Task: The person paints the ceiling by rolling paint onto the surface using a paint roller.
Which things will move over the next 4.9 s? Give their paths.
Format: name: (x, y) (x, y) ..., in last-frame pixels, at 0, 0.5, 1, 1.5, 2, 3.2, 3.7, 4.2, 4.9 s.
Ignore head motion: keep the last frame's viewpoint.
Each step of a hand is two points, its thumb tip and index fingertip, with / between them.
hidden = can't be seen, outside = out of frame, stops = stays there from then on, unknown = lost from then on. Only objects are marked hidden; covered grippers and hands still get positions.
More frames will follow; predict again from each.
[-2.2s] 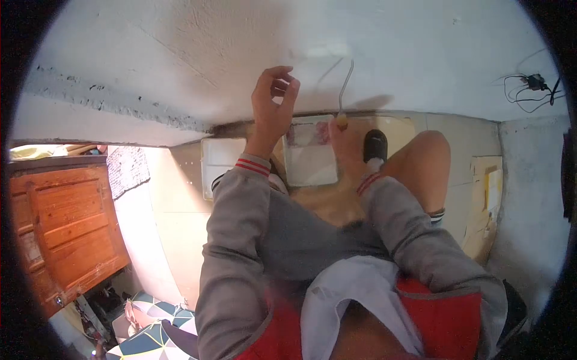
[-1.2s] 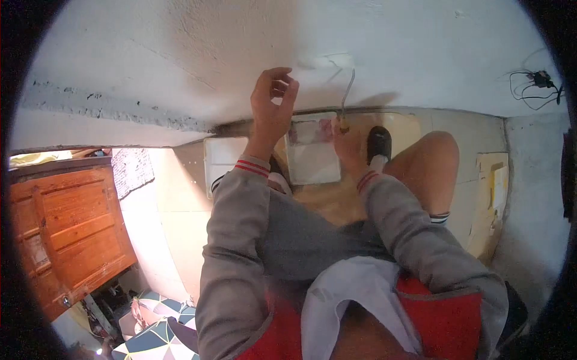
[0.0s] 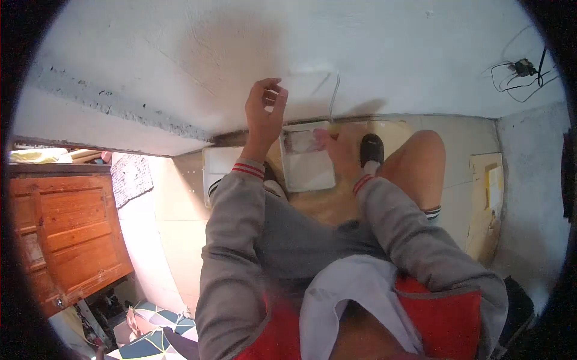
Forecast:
paint roller with yellow-tipped handle: (331, 108) (326, 79) (327, 26) (330, 87) (325, 21) (325, 35) (323, 103) (324, 133) (323, 182)
right hand: (321, 129)/(326, 143) (314, 105)/(322, 119) (306, 61)/(313, 79) (319, 117)/(325, 125) (311, 66)/(314, 77) (310, 73)/(316, 83) (311, 127)/(317, 137) (317, 157)/(320, 162) (327, 203)/(331, 206)

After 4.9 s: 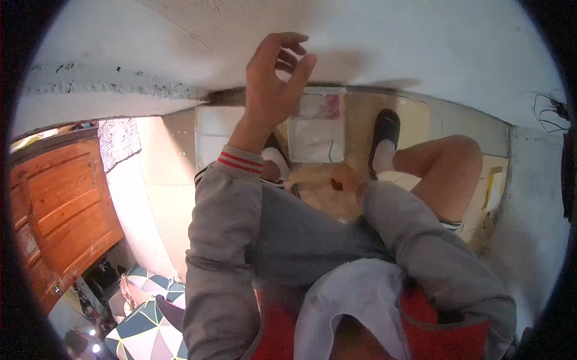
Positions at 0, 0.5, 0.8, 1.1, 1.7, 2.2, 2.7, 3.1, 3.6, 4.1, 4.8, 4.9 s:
paint roller with yellow-tipped handle: (330, 155) (328, 149) (325, 150) (325, 130) (377, 97) outside outside outside (388, 25) hidden (399, 32) (411, 12)
left hand: (312, 58)/(304, 41) (307, 58)/(300, 41) (314, 59)/(309, 41) (316, 58)/(309, 39) (255, 60)/(235, 45) (330, 39)/(321, 23) unknown
right hand: (332, 179)/(336, 182) (329, 159)/(331, 168) (326, 172)/(330, 171) (323, 137)/(323, 150) (376, 151)/(373, 141) (446, 26)/(427, 10) (429, 38)/(410, 34) (438, 24)/(419, 24) (379, 59)/(371, 64) (470, 2)/outside (395, 70)/(384, 77) (404, 54)/(390, 63)

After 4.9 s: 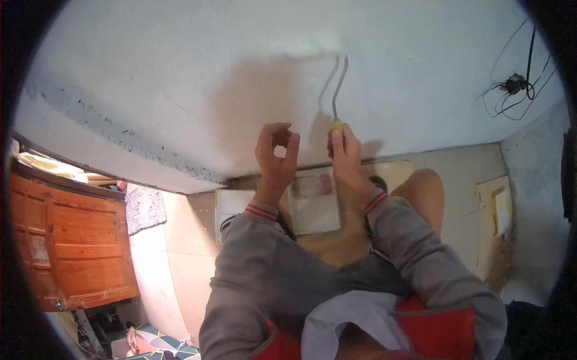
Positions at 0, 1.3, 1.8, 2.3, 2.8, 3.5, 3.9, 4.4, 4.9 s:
paint roller with yellow-tipped handle: (334, 99) (328, 113) (359, 60) (335, 94) (336, 111) (333, 127) (335, 146) (330, 135) (335, 188)
left hand: (294, 134)/(288, 125) (297, 135)/(291, 126) (290, 134)/(282, 125) (274, 138)/(267, 129) (285, 134)/(280, 125) (277, 140)/(270, 130) (278, 142)/(274, 135) (274, 141)/(272, 142) (269, 143)/(267, 143)
right hand: (335, 130)/(331, 138) (329, 141)/(327, 148) (348, 103)/(336, 108) (333, 121)/(326, 129) (338, 143)/(334, 152) (335, 152)/(330, 160) (337, 168)/(331, 176) (329, 158)/(323, 164) (340, 202)/(336, 211)

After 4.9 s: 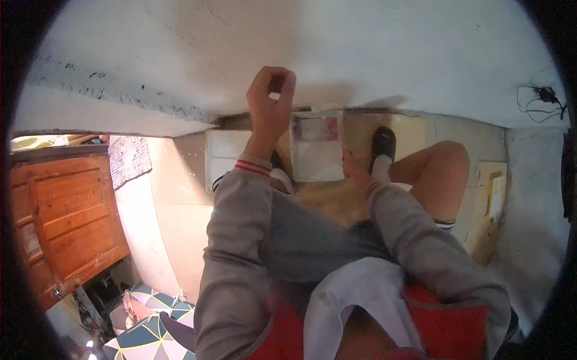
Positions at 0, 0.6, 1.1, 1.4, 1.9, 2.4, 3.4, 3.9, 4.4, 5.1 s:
paint roller with yellow-tipped handle: (343, 135) (336, 149) (329, 149) (330, 148) (338, 149) (401, 100) (398, 42) (418, 6) (374, 54) (407, 28)
left hand: (290, 76)/(287, 76) (304, 77)/(301, 77) (323, 78)/(320, 77) (315, 79)/(312, 80) (302, 87)/(299, 88) (254, 77)/(255, 81) (320, 79)/(316, 83) (346, 76)/(343, 79) (345, 81)/(341, 83) (348, 81)/(345, 84)
right hand: (348, 151)/(343, 161) (334, 161)/(337, 171) (325, 162)/(326, 171) (331, 161)/(333, 173) (347, 167)/(348, 167) (436, 151)/(433, 153) (397, 81)/(385, 88) (419, 46)/(400, 52) (371, 81)/(362, 87) (402, 67)/(385, 72)

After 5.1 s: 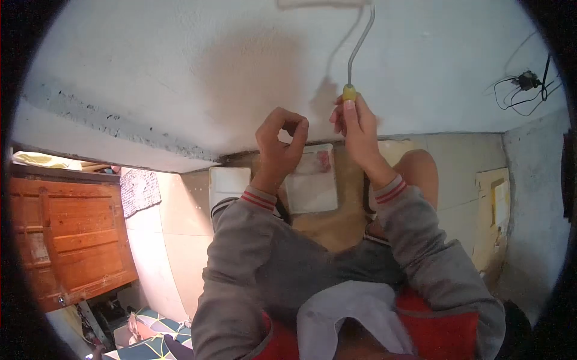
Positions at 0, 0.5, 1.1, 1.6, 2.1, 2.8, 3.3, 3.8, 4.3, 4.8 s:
paint roller with yellow-tipped handle: (351, 61) (343, 103) (342, 36) (345, 74) (335, 106) (364, 64) (348, 100) (349, 95) (362, 54) (352, 109)
left hand: (302, 120)/(300, 123) (299, 120)/(297, 123) (306, 120)/(302, 123) (303, 118)/(299, 122) (296, 118)/(295, 120) (299, 118)/(297, 122) (300, 119)/(296, 122) (299, 120)/(295, 123) (301, 122)/(298, 125) (308, 134)/(306, 133)
right hand: (349, 98)/(338, 105) (341, 128)/(338, 133) (345, 86)/(332, 94) (345, 110)/(338, 121) (334, 131)/(329, 135) (361, 99)/(351, 109) (347, 121)/(341, 124) (348, 120)/(345, 127) (356, 93)/(345, 105) (351, 144)/(344, 151)

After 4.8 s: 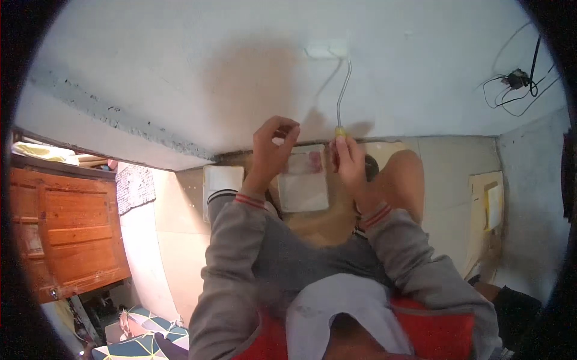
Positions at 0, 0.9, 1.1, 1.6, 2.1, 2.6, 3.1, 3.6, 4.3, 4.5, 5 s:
paint roller with yellow-tipped handle: (339, 106) (330, 102) (329, 110) (336, 48) (330, 104) (332, 73) (334, 97) (331, 86) (341, 88) (340, 69) (343, 66)
left hand: (296, 128)/(294, 127) (300, 148)/(299, 145) (296, 146)/(294, 145) (297, 144)/(295, 143) (297, 143)/(294, 142) (295, 144)/(292, 143) (289, 143)/(287, 142) (292, 139)/(291, 138) (322, 172)/(320, 168) (377, 222)/(385, 207) (387, 238)/(396, 218)
right hand: (338, 139)/(331, 146) (328, 131)/(330, 130) (329, 137)/(326, 137) (338, 100)/(328, 98) (332, 138)/(327, 140) (331, 115)/(326, 114) (333, 133)/(326, 136) (330, 124)/(322, 124) (345, 126)/(339, 132) (351, 114)/(346, 119) (359, 111)/(353, 116)

